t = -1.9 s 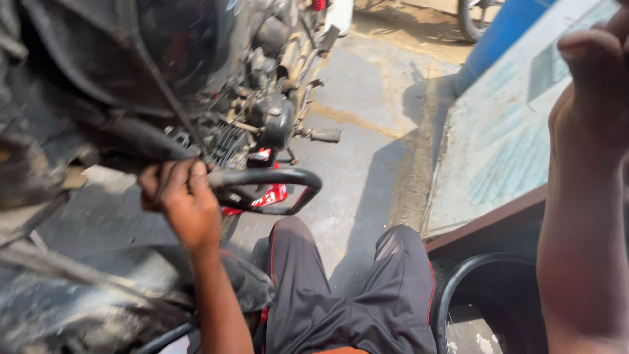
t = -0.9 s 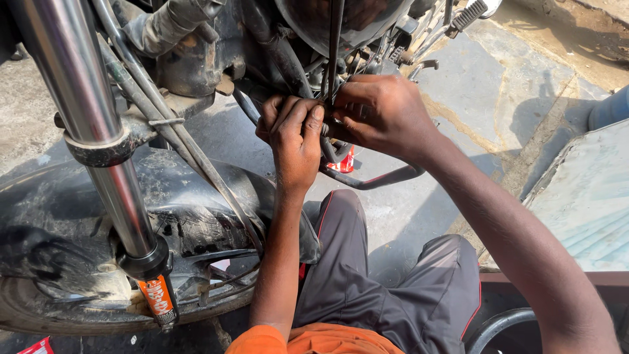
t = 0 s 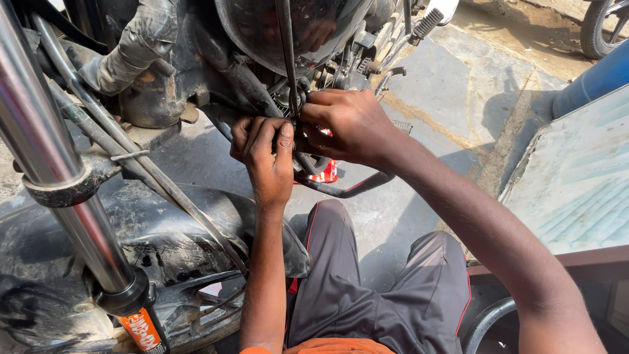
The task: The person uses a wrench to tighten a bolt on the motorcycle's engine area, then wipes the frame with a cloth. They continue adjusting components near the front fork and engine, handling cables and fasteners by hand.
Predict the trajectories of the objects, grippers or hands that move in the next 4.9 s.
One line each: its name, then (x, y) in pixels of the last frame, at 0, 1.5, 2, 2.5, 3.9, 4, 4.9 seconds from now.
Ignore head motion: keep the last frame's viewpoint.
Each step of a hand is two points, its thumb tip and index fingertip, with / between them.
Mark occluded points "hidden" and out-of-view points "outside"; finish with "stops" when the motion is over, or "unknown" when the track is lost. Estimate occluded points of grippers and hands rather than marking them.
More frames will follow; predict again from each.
left hand: (291, 126)/(292, 129) (282, 126)/(281, 124) (299, 136)/(294, 133) (303, 126)/(299, 117) (299, 129)/(299, 119) (299, 129)/(299, 117) (298, 123)/(290, 109)
right hand: (308, 138)/(314, 124) (307, 134)/(309, 116) (310, 132)/(312, 122) (312, 136)/(317, 126) (309, 125)/(307, 124) (309, 129)/(309, 127) (310, 126)/(302, 113)

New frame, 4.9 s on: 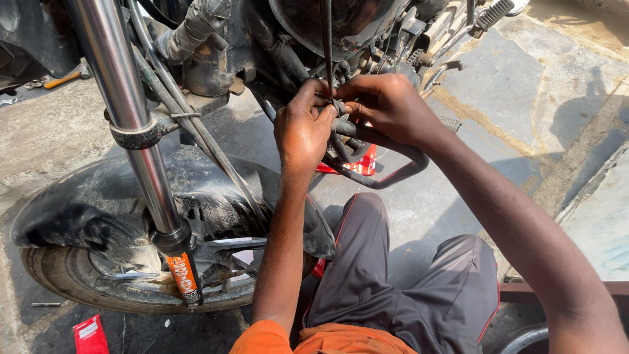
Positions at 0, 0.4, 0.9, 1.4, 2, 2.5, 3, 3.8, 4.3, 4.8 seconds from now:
left hand: (336, 106)/(329, 92) (335, 109)/(322, 85) (329, 95)/(331, 90) (334, 98)/(337, 99) (326, 95)/(324, 102) (332, 102)/(328, 105) (338, 110)/(326, 104) (438, 128)/(418, 104) unknown
right hand: (346, 109)/(340, 96) (341, 105)/(350, 104) (352, 126)/(354, 115) (368, 135)/(339, 117) (353, 128)/(342, 111) (351, 116)/(339, 106) (356, 145)/(380, 135) (396, 127)/(409, 126) unknown

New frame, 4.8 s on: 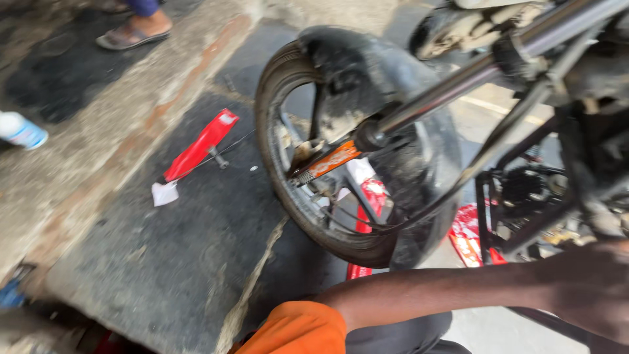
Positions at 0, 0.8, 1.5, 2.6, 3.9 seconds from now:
right hand: (584, 261)/(590, 273) (574, 283)/(590, 285) outside (380, 165)/(369, 204) unknown

